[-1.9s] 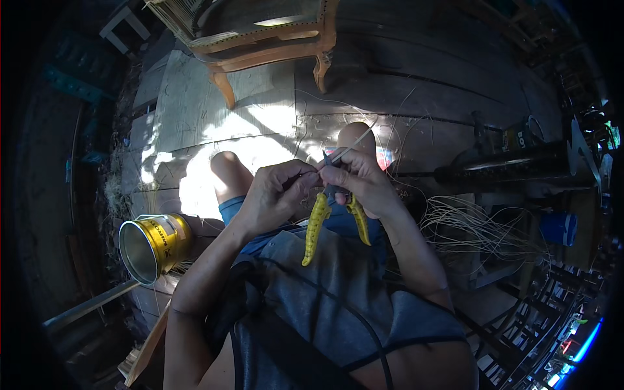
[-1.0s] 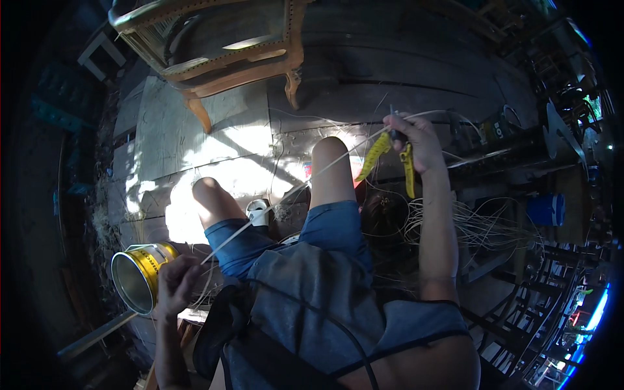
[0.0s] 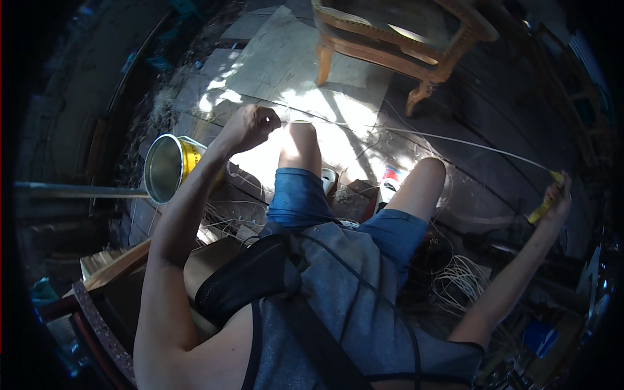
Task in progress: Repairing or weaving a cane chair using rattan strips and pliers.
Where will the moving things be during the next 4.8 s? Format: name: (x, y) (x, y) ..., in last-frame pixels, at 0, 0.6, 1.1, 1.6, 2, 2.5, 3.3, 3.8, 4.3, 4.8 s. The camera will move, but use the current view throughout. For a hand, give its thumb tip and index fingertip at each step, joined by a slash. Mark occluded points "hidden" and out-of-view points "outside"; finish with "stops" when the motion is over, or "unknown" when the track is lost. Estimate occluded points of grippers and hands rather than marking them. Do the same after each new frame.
yellow-handled pliers: (549, 195) (558, 237) (377, 203) (402, 196) (432, 191) (481, 191) (490, 235) (483, 201) (391, 219) (437, 204)
long thin rattan strip: (424, 135) (315, 71) (387, 160) (415, 163) (423, 167) (415, 164) (454, 118) (449, 167) (410, 185) (432, 180)
left hand: (273, 123)/(276, 125) (222, 94)/(223, 96) (372, 165)/(375, 174) (352, 180)/(356, 177) (297, 190)/(306, 191) (213, 169)/(214, 172) (308, 123)/(311, 129) (354, 178)/(351, 184) (386, 192)/(386, 192) (332, 205)/(332, 206)
right hand: (568, 181)/(561, 171) (563, 213)/(558, 210) (386, 168)/(372, 162) (411, 166)/(403, 167) (441, 165)/(435, 168) (495, 169)/(489, 173) (499, 208)/(494, 207) (494, 174)/(485, 164) (402, 186)/(392, 192) (444, 179)/(437, 180)

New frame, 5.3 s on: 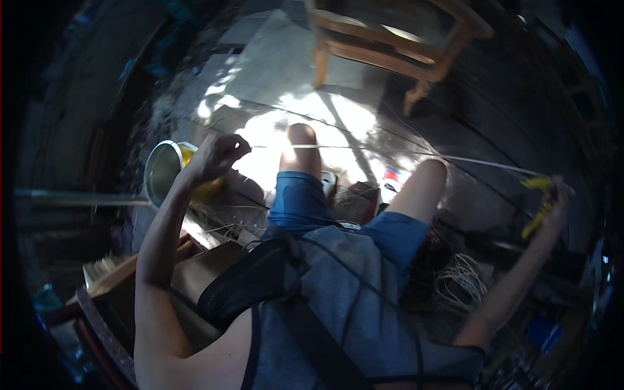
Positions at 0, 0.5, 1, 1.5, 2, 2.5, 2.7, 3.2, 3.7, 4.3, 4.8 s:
yellow-handled pliers: (542, 193) (524, 205) (376, 187) (490, 177) (432, 205) (425, 199) (438, 197) (493, 194) (450, 243) (456, 216) (432, 209)
long thin rattan strip: (400, 151) (362, 83) (378, 145) (486, 146) (513, 171) (489, 179) (503, 182) (463, 185) (456, 101) (453, 166) (472, 171)
left hand: (246, 148)/(247, 149) (207, 115)/(211, 115) (394, 72)/(404, 37) (388, 172)/(387, 172) (400, 181)/(398, 186) (398, 193)/(399, 191) (367, 199)/(369, 197) (281, 200)/(286, 202) (382, 163)/(385, 161) (396, 164)/(400, 163) (391, 189)/(396, 190)
right hand: (557, 180)/(554, 179) (530, 187)/(528, 193) (373, 155)/(366, 155) (506, 156)/(492, 141) (447, 180)/(436, 176) (435, 188)/(429, 184) (457, 183)/(450, 181) (507, 183)/(500, 178) (465, 212)/(458, 201) (488, 188)/(474, 165) (455, 177)/(440, 168)

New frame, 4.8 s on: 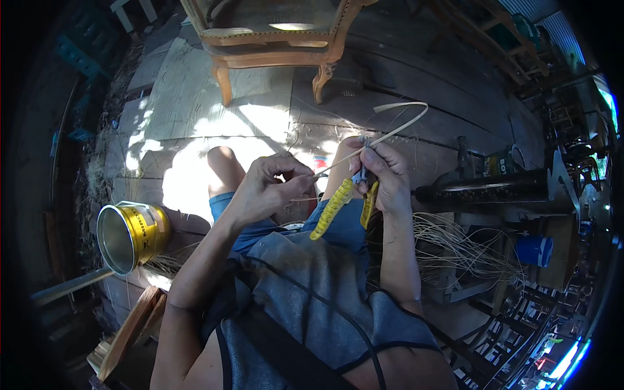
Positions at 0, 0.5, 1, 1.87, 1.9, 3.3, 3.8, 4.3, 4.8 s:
yellow-handled pliers: (355, 187) (356, 189) (356, 205) (349, 208) (349, 213) (348, 218) (364, 211) stops
long thin rattan strip: (385, 136) (394, 135) (412, 153) (398, 168) (397, 167) (397, 181) (414, 175) (399, 179) (408, 174)
left hand: (308, 181)/(314, 180) (350, 148)/(356, 156) (363, 165)/(361, 184) (355, 171)/(356, 186) (355, 170)/(357, 185) (355, 180)/(358, 192) (356, 185)/(358, 194) (358, 180)/(363, 193) (346, 181)/(346, 188)
right hand: (368, 149)/(351, 144) (367, 160)/(358, 144) (367, 179)/(369, 162) (359, 195)/(359, 167) (359, 197)/(360, 168) (357, 199)/(371, 182) (375, 194)/(392, 174) (368, 200)/(387, 181) (371, 193)/(385, 174)

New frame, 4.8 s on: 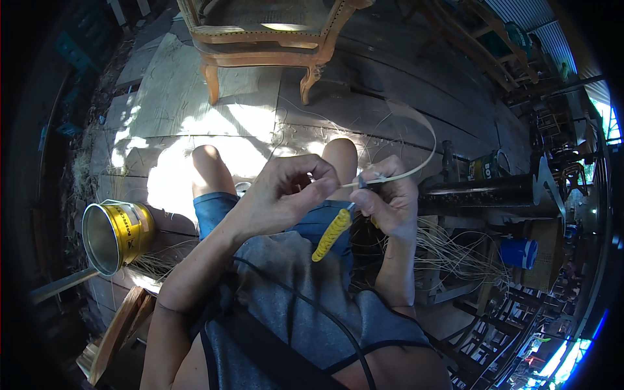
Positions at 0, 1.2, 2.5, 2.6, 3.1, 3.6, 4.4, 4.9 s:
yellow-handled pliers: (347, 214) (391, 206) (343, 220) (349, 221) (336, 222) (375, 200) (338, 215) (378, 205)
long thin rattan strip: (395, 177) (385, 182) (387, 187) (396, 182) (384, 186) (403, 173) (387, 180) (405, 175)
left hand: (332, 183)/(332, 190) (337, 195)/(341, 201) (353, 186)/(355, 202) (355, 190)/(353, 206) (349, 185)/(350, 197) (346, 182)/(347, 191) (355, 178)/(358, 183) (352, 171)/(353, 179)
right hand: (358, 196)/(371, 176) (399, 184)/(417, 176) (353, 211)/(367, 187) (363, 210)/(377, 180) (346, 210)/(360, 187) (390, 180)/(398, 171) (347, 202)/(359, 184) (394, 188)/(401, 174)

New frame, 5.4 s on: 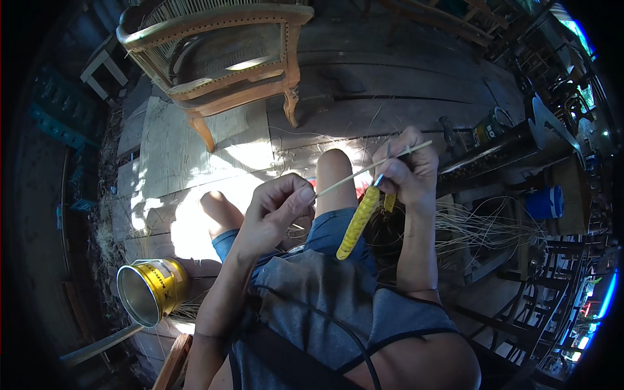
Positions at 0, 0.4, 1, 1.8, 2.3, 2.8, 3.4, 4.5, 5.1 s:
yellow-handled pliers: (375, 193) (339, 211) (369, 187) (334, 218) (351, 207) (363, 200) (350, 202) (345, 217) (355, 207)
long thin rattan strip: (356, 175) (364, 168) (357, 154) (363, 159) (370, 162) (344, 178) (368, 149) (384, 169) (382, 160)
left hand: (311, 191)/(318, 200) (336, 174)/(342, 181) (316, 183)/(319, 189) (315, 180)/(323, 193) (313, 189)/(319, 204) (311, 193)/(320, 204) (312, 185)/(326, 198) (321, 187)/(332, 199) (319, 185)/(325, 201)
right hand: (378, 170)/(385, 158) (345, 193)/(350, 173) (390, 128)/(370, 132) (333, 194)/(322, 173) (352, 182)/(339, 161) (364, 176)/(355, 152) (351, 173)/(338, 151) (349, 195)/(341, 158) (354, 184)/(343, 159)

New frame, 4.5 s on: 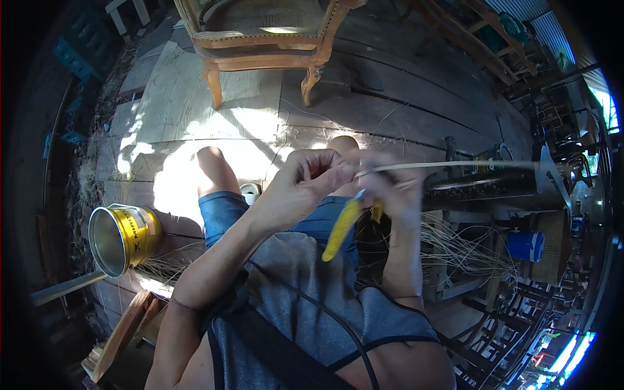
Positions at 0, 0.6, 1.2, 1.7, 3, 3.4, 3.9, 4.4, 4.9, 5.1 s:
yellow-handled pliers: (358, 203) (370, 196) (344, 211) (349, 202) (361, 190) (348, 200) (353, 199) (378, 208) (355, 232) (376, 216)
long thin rattan strip: (409, 166) (408, 157) (429, 155) (427, 154) (419, 150) (414, 140) (422, 153) (438, 165) (450, 172) (434, 179)
left hand: (345, 166)/(350, 182) (340, 165)/(340, 183) (344, 166)/(347, 179) (349, 168)/(356, 182) (342, 164)/(346, 173) (333, 165)/(334, 180) (343, 172)/(341, 183) (343, 191)/(344, 206) (353, 190)/(353, 205) (347, 195)/(348, 211)
right hand: (368, 182)/(367, 145) (376, 172)/(370, 146) (347, 187)/(337, 159) (355, 187)/(352, 156) (375, 162)/(364, 154) (353, 169)/(349, 161) (362, 173)/(361, 166) (378, 190)/(381, 181) (358, 211)/(363, 193) (379, 190)/(392, 179)

